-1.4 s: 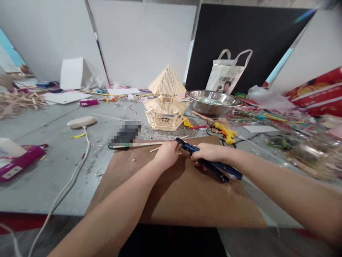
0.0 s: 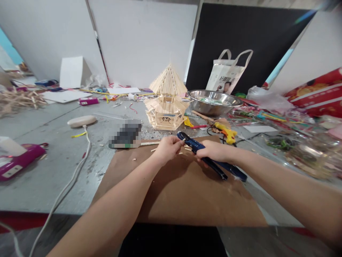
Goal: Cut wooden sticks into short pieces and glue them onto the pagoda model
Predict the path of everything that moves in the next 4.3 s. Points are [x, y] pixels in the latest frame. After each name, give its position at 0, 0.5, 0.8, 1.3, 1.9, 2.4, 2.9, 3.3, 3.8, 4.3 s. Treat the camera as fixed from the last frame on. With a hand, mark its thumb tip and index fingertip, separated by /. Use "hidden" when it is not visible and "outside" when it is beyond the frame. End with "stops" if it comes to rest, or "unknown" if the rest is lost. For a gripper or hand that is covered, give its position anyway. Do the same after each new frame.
blue ratchet cutter: [207, 155] [207, 155] [207, 156] [207, 156] [206, 157] [206, 159] [208, 154] [208, 149] [206, 146] hidden
left hand: [186, 141]/[182, 149] [183, 139]/[185, 148] [183, 140]/[185, 149] [182, 142]/[184, 150] [183, 145]/[184, 151] [183, 148]/[180, 154] [183, 144]/[183, 151] [182, 139]/[179, 147] stops
right hand: [198, 157]/[199, 161] [200, 157]/[200, 161] [200, 158]/[201, 162] [199, 157]/[201, 160] [198, 158]/[201, 163] [195, 161]/[200, 165] [198, 157]/[198, 158] [204, 154]/[196, 151] [207, 152]/[199, 151] unknown

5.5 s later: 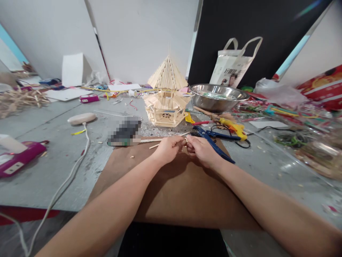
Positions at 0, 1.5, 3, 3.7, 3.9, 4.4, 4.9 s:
short wooden stick piece: [185, 141] [178, 150] stops
left hand: [184, 143]/[182, 151] [179, 146]/[181, 145] [175, 144]/[177, 145] [181, 146]/[179, 144] [182, 143]/[184, 142] [186, 142]/[184, 145] [173, 136]/[171, 139]
right hand: [187, 135]/[193, 146] [190, 146]/[195, 155] [192, 139]/[186, 140] [189, 143]/[188, 144] stops

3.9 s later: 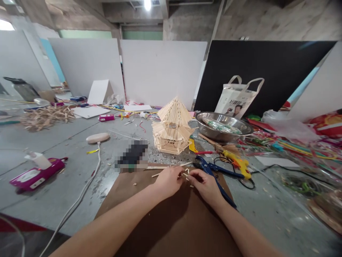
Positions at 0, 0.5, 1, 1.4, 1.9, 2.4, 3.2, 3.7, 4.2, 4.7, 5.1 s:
long wooden stick: [172, 168] [172, 168] [172, 168] [172, 169] [172, 168] [172, 173] [125, 140] [129, 129] stops
left hand: [183, 177]/[185, 175] [186, 176]/[184, 178] [174, 167]/[173, 169] [171, 166]/[168, 167] [169, 165]/[169, 168] [174, 171]/[174, 173] [151, 136]/[150, 139] [148, 134]/[150, 137] stops
right hand: [189, 177]/[188, 178] [189, 176]/[189, 178] [190, 177]/[188, 178] [192, 174]/[189, 176] [195, 172]/[193, 174] [192, 174]/[189, 176] stops

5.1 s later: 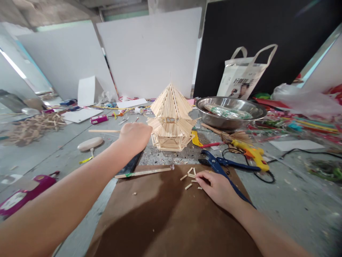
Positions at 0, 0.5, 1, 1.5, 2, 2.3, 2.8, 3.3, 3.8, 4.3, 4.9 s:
blue ratchet cutter: [222, 166] [222, 166] [222, 166] [224, 169] [221, 154] [224, 161] [217, 169] [213, 171] [213, 173] stops
long wooden stick: [121, 131] [120, 133] [178, 156] [177, 158] [175, 157] [175, 157] [181, 163] [183, 168] [184, 168] stops
left hand: [141, 134]/[145, 136] [144, 135]/[147, 137] [187, 152]/[189, 156] [186, 154]/[189, 159] [184, 152]/[188, 156] [184, 152]/[187, 157] [191, 159]/[193, 163] [195, 163]/[189, 174] [196, 163]/[189, 175] [196, 163]/[190, 175] [194, 162]/[191, 173]
right hand: [199, 178]/[195, 180] [199, 178]/[195, 181] [224, 171]/[228, 164] [225, 179]/[234, 178] [224, 168]/[227, 147] [224, 171]/[221, 150] [222, 177]/[211, 157] [221, 182]/[208, 163] [218, 182]/[207, 165] [217, 183]/[206, 167] [213, 181]/[209, 173]

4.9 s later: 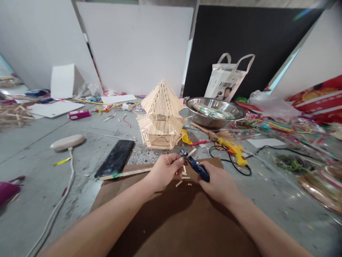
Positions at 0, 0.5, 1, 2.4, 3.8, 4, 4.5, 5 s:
blue ratchet cutter: [201, 171] [200, 169] [201, 170] [201, 172] [205, 165] [208, 163] stops
long wooden stick: [175, 168] [174, 166] [176, 166] [173, 170] [167, 171] [161, 175] stops
left hand: [185, 159]/[182, 169] [185, 158]/[183, 167] [187, 159]/[182, 170] [187, 160]/[185, 169] [183, 163]/[181, 171] [184, 167]/[181, 176] [183, 171]/[183, 179] [182, 171]/[182, 179]
right hand: [202, 176]/[197, 169] [201, 175]/[196, 165] [202, 176]/[197, 165] [199, 177]/[197, 170] [198, 169]/[203, 152] [195, 169]/[189, 160] [192, 173]/[191, 174] [191, 173]/[191, 176]

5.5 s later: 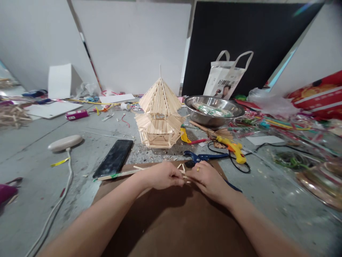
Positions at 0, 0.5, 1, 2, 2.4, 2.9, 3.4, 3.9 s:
blue ratchet cutter: [206, 161] [206, 161] [206, 161] [206, 154] [215, 153] [213, 151] [221, 155] [199, 165]
long wooden stick: [159, 173] [152, 162] [154, 160] stops
short cut wooden stick segment: [183, 172] [189, 167] [188, 165] [179, 154] [186, 163] [186, 163] [190, 166] [183, 159]
left hand: [184, 182]/[181, 189] [172, 161]/[172, 164] [188, 166]/[189, 176] [180, 156]/[180, 160] [185, 164]/[186, 167] [186, 167]/[184, 170] [190, 169]/[189, 173] [183, 162]/[183, 164]
right hand: [190, 176]/[188, 179] [193, 168]/[187, 159] [189, 170]/[189, 170] [206, 160]/[208, 158] [205, 164]/[201, 162] [206, 162]/[206, 160] [210, 163]/[202, 156] [199, 171]/[196, 157]

